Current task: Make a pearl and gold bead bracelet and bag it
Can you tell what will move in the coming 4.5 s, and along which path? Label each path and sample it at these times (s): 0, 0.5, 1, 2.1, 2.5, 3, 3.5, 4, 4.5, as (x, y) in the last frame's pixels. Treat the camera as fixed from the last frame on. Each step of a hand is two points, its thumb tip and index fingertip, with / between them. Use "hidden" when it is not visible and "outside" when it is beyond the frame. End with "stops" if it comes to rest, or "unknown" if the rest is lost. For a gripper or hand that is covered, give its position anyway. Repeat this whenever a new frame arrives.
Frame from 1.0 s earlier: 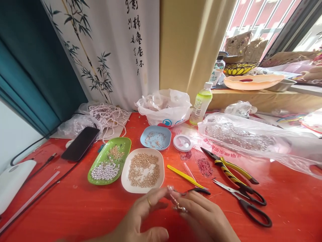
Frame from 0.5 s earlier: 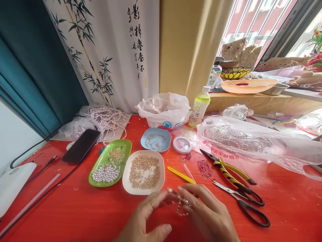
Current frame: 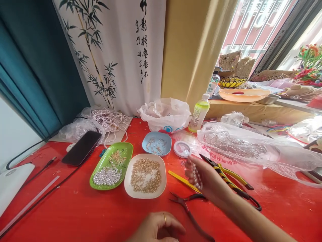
pearl and gold bead bracelet: (196, 177) (193, 153) (191, 134) (178, 168) (184, 160) (192, 149) (191, 159) (182, 163) (177, 173)
small clear plastic bag: hidden (179, 134) (191, 146) (163, 162) (163, 158) (169, 175) (171, 193) (170, 194) (174, 195)
left hand: outside/(187, 234) outside/(188, 240) (177, 236)/(186, 237) (161, 164)/(162, 150) (166, 164)/(168, 165) (168, 170)/(167, 176) (173, 181)/(172, 189) (174, 189)/(175, 187) (175, 192)/(175, 189)
right hand: (186, 157)/(185, 167) (181, 136)/(183, 133) (186, 121)/(184, 121) (167, 168)/(169, 173) (167, 157)/(172, 166) (187, 139)/(182, 139) (189, 150)/(184, 147) (179, 156)/(174, 153) (174, 161)/(168, 162)

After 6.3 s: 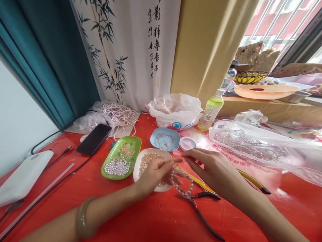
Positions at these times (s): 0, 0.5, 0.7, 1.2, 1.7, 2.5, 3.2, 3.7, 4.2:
pearl and gold bead bracelet: (182, 182) (181, 173) (182, 171) (183, 175) (182, 179) (184, 195) (178, 187) (180, 196) (185, 211)
small clear plastic bag: (182, 182) (180, 171) (182, 169) (182, 173) (182, 181) (184, 191) (178, 184) (180, 195) (185, 209)
left hand: (175, 161)/(182, 160) (169, 155)/(177, 154) (170, 156)/(178, 153) (174, 160)/(180, 164) (179, 168)/(188, 169) (182, 172)/(190, 181) (180, 169)/(188, 174) (179, 167)/(185, 168) (188, 178)/(195, 183)
right hand: (191, 158)/(182, 160) (192, 157)/(182, 152) (191, 153)/(183, 147) (186, 158)/(183, 158) (185, 165)/(180, 167) (190, 84)/(190, 86) (181, 102)/(185, 100) (193, 95)/(192, 97) (186, 88)/(185, 93)

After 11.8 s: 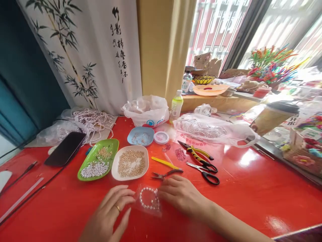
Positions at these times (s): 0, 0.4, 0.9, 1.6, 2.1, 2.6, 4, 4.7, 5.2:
left hand: (131, 213)/(137, 202) (141, 200)/(144, 196) (155, 200)/(158, 185) (159, 163)/(163, 149) (168, 171)/(169, 172) (130, 133)/(129, 134) (133, 146)/(133, 148) (131, 149)/(132, 152) (127, 154)/(129, 156)
right hand: (164, 197)/(157, 197) (214, 137)/(207, 133) (188, 151)/(182, 150) (161, 152)/(159, 152) (155, 160)/(158, 164) (174, 144)/(173, 146) (140, 149)/(139, 149) (142, 154)/(141, 157) (142, 153)/(142, 156)

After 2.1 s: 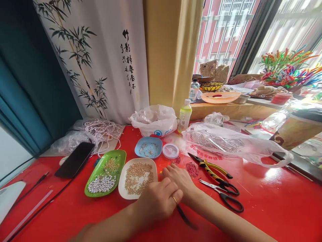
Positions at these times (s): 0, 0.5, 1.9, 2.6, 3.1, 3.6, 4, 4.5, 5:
left hand: (179, 194)/(180, 194) (137, 149)/(135, 149) (140, 162)/(140, 163) (138, 164)/(139, 167) (133, 169)/(135, 171) (131, 171)/(135, 175) (133, 173)/(139, 175) (134, 169)/(137, 171) (134, 175)/(137, 178)
right hand: (163, 176)/(166, 181) (183, 158)/(182, 160) (147, 164)/(145, 164) (149, 169)/(148, 173) (149, 169)/(149, 172) (148, 169)/(148, 172) (149, 169)/(148, 172) (147, 165)/(149, 170) (147, 165)/(149, 169)

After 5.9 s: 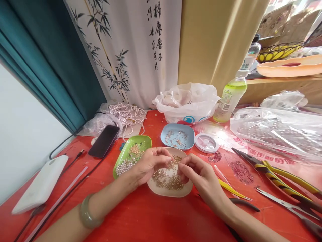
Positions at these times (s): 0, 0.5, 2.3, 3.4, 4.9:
left hand: (173, 158)/(170, 158) (173, 157)/(171, 156) (171, 189)/(171, 195) (167, 134)/(166, 139) (173, 155)/(171, 154)
right hand: (180, 163)/(183, 170) (180, 166)/(184, 174) (182, 163)/(183, 170) (179, 170)/(181, 177) (182, 167)/(184, 174)

